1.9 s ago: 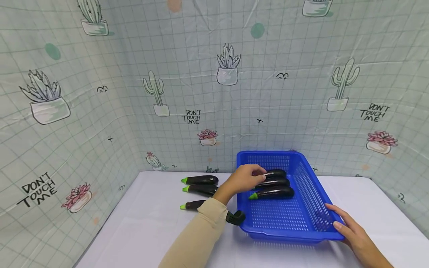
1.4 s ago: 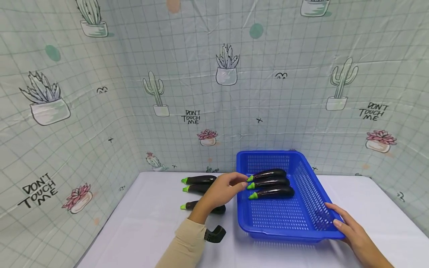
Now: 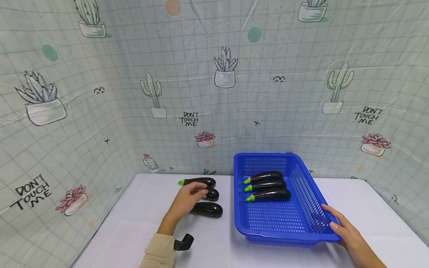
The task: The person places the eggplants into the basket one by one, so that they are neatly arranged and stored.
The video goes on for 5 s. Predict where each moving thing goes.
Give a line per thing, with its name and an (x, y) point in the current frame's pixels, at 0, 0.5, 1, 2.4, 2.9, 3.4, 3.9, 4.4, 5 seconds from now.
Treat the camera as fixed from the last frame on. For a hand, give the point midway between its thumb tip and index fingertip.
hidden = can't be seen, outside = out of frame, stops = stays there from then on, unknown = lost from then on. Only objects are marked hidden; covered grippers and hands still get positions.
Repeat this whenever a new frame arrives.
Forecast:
dark purple eggplant with green stem: (203, 209) (203, 209) (203, 209) (202, 217) (200, 215) (199, 214) (200, 206) (203, 198) (206, 192)
left hand: (209, 188) (201, 189) (195, 194) (195, 209) (196, 211) (195, 209) (195, 205) (197, 199) (197, 194)

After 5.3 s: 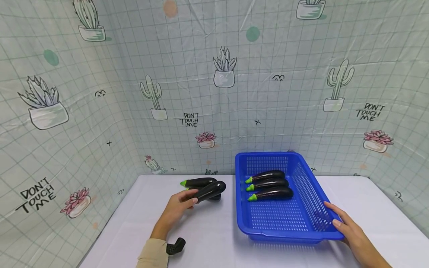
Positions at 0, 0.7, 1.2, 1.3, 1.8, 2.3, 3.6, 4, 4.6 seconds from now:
dark purple eggplant with green stem: (207, 192) (212, 196) (215, 195) (215, 196) (216, 194) (217, 190) (245, 172) (254, 172) (265, 177)
left hand: (200, 194) (205, 197) (208, 197) (208, 197) (208, 195) (210, 192) (237, 174) (243, 173) (254, 176)

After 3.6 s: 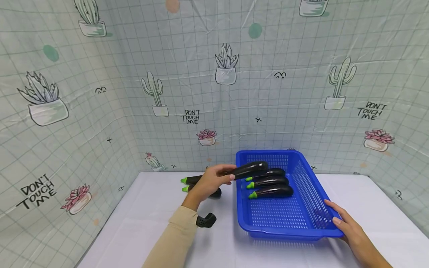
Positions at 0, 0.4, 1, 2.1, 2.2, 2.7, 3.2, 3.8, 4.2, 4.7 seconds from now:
dark purple eggplant with green stem: (245, 170) (255, 170) (266, 174) (275, 181) (276, 181) (282, 177) (284, 177) (282, 182) (281, 186) (278, 191)
left hand: (237, 171) (244, 171) (255, 173) (267, 177) (268, 177) (272, 175) (275, 175) (274, 179) (274, 183) (271, 187)

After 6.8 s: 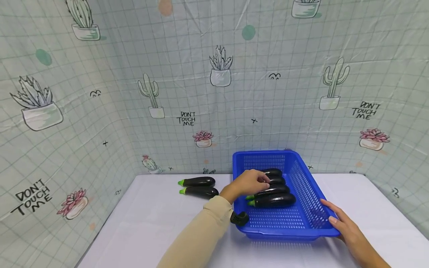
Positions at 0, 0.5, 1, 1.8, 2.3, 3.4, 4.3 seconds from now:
left hand: (269, 183) (245, 170) (219, 175) (199, 178) (194, 183) (190, 188) (195, 191)

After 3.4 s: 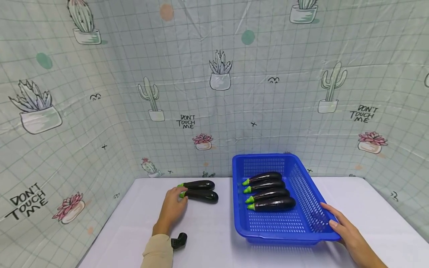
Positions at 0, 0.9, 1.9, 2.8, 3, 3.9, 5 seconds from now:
left hand: (190, 192) (194, 195) (197, 198) (200, 199) (200, 199) (200, 199) (199, 196)

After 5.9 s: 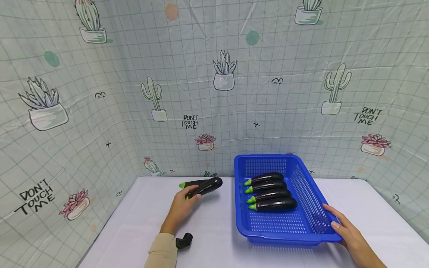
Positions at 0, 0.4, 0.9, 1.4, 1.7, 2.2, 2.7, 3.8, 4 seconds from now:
dark purple eggplant with green stem: (204, 188) (205, 186) (206, 182) (211, 182) (215, 183) (219, 183) (225, 183) (238, 173) (240, 174)
left hand: (202, 189) (203, 188) (204, 184) (208, 185) (212, 186) (216, 185) (221, 185) (232, 174) (234, 174)

